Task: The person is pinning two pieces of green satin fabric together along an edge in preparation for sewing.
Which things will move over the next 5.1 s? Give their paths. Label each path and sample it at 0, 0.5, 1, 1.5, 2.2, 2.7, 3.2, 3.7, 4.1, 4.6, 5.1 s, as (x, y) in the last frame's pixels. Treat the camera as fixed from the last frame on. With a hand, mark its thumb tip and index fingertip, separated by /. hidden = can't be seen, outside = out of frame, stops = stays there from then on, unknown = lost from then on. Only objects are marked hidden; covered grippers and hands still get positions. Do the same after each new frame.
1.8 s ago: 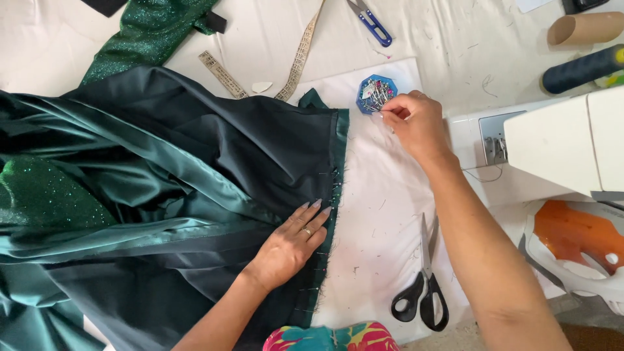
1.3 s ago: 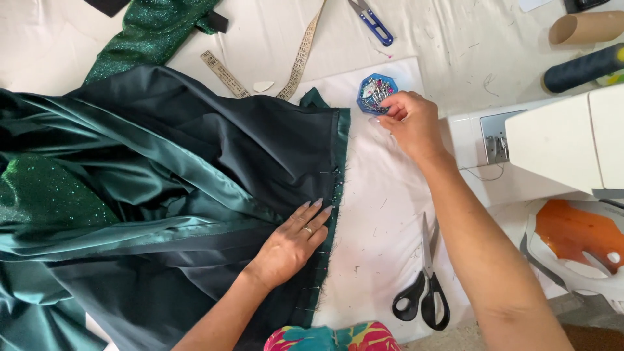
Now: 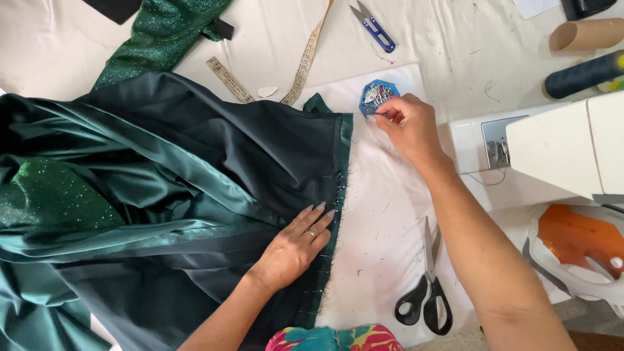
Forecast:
dark green satin garment: (189, 209) (190, 205) (196, 204) (201, 202) (195, 201) (193, 201) (192, 203) stops
straight sewing pin: (373, 114) (391, 94) (376, 205) (369, 216) (333, 222) (330, 220) (330, 222) (335, 228) (335, 228) (332, 224) (332, 224)
left hand: (323, 237)/(327, 233) (324, 236)/(327, 232) (316, 221)/(318, 216) (326, 236)/(328, 232) (321, 245)/(325, 235) (317, 248)/(325, 236) (314, 250)/(324, 237) (314, 251)/(325, 236) (311, 254)/(324, 236) stops
right hand: (375, 119)/(379, 113) (398, 102)/(394, 95) (386, 206)/(380, 204) (379, 222)/(375, 215) (342, 224)/(342, 220) (340, 224)/(339, 220) (339, 226)/(338, 222) (344, 232)/(344, 231) (347, 229)/(344, 229) (344, 226)/(345, 231) (343, 230)/(344, 235)

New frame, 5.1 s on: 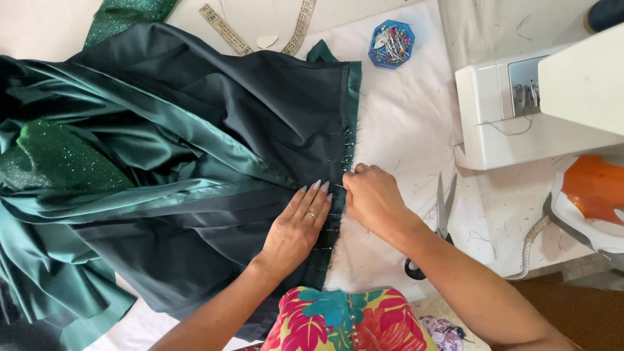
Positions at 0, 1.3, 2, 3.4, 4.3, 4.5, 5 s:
right hand: (352, 191)/(353, 195) (351, 188)/(345, 186) (349, 190)/(344, 185) (410, 65)/(403, 52) (400, 29)/(404, 15) (414, 26)/(405, 16) (411, 31)/(431, 36)

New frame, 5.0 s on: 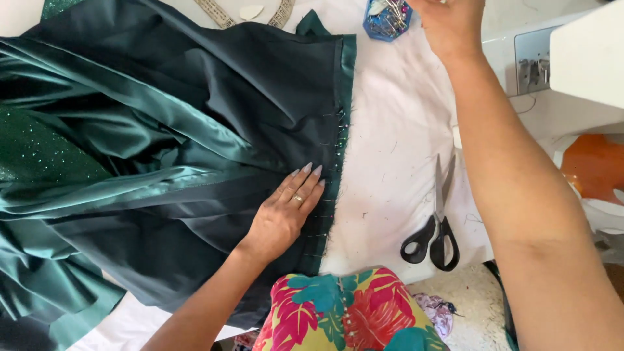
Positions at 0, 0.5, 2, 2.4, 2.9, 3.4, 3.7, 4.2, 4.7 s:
left hand: (310, 200)/(324, 182) (328, 206)/(328, 180) (328, 209)/(326, 184) (325, 209)/(326, 187) (325, 209)/(325, 186) (326, 210)/(326, 186) (324, 212)/(326, 188) stops
right hand: outside/(432, 3) (427, 21)/(426, 20) (341, 183)/(338, 178) (346, 180)/(342, 183) (343, 176)/(345, 184) (345, 178)/(345, 185) (340, 180)/(343, 183) (336, 179)/(331, 180) (334, 179)/(328, 176)

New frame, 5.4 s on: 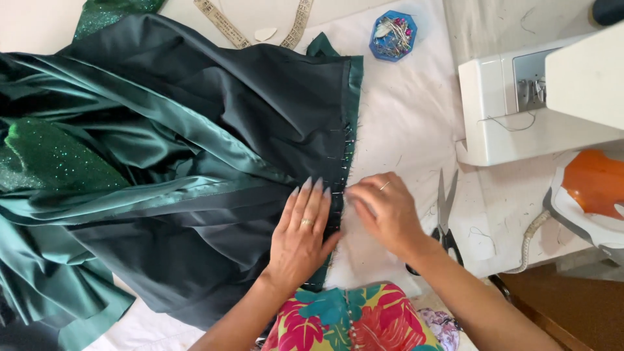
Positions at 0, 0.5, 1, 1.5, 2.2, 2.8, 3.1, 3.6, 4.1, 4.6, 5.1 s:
straight sewing pin: hidden hidden hidden (389, 25) (368, 192) (336, 193) (334, 192) (332, 196) (338, 201) (339, 198) (340, 196)
left hand: (344, 230)/(328, 194) (343, 242)/(327, 194) (338, 295)/(340, 271) (349, 314)/(346, 300) (329, 277)/(327, 261) (349, 238)/(327, 197) (348, 239)/(327, 196) (346, 241)/(327, 197) (345, 240)/(327, 198) (345, 237)/(329, 194) (342, 242)/(328, 196)
right hand: (358, 197)/(350, 190) (358, 207)/(354, 198) (419, 115)/(407, 97) (397, 24)/(403, 24) (379, 193)/(380, 187) (348, 194)/(348, 191) (346, 194)/(346, 189) (342, 199)/(342, 195) (346, 203)/(345, 199) (351, 201)/(345, 199) (356, 198)/(350, 200)

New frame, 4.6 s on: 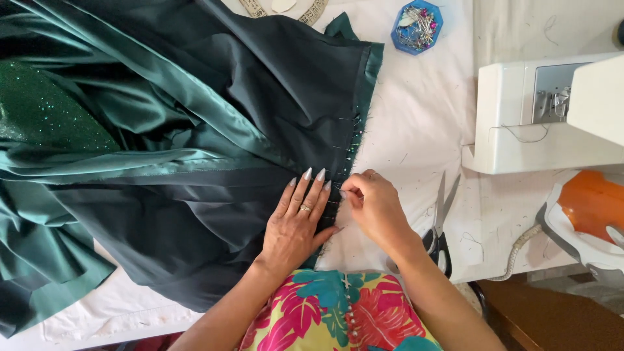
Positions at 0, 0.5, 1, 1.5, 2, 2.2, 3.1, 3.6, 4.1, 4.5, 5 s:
right hand: (351, 194)/(345, 191) (356, 191)/(350, 193) (356, 191)/(353, 194) (355, 192)/(353, 196) (349, 191)/(349, 195) (351, 191)/(350, 196) (352, 191)/(346, 190) (347, 191)/(341, 185) (342, 187)/(336, 183) (337, 188)/(337, 185) (343, 189)/(361, 191)

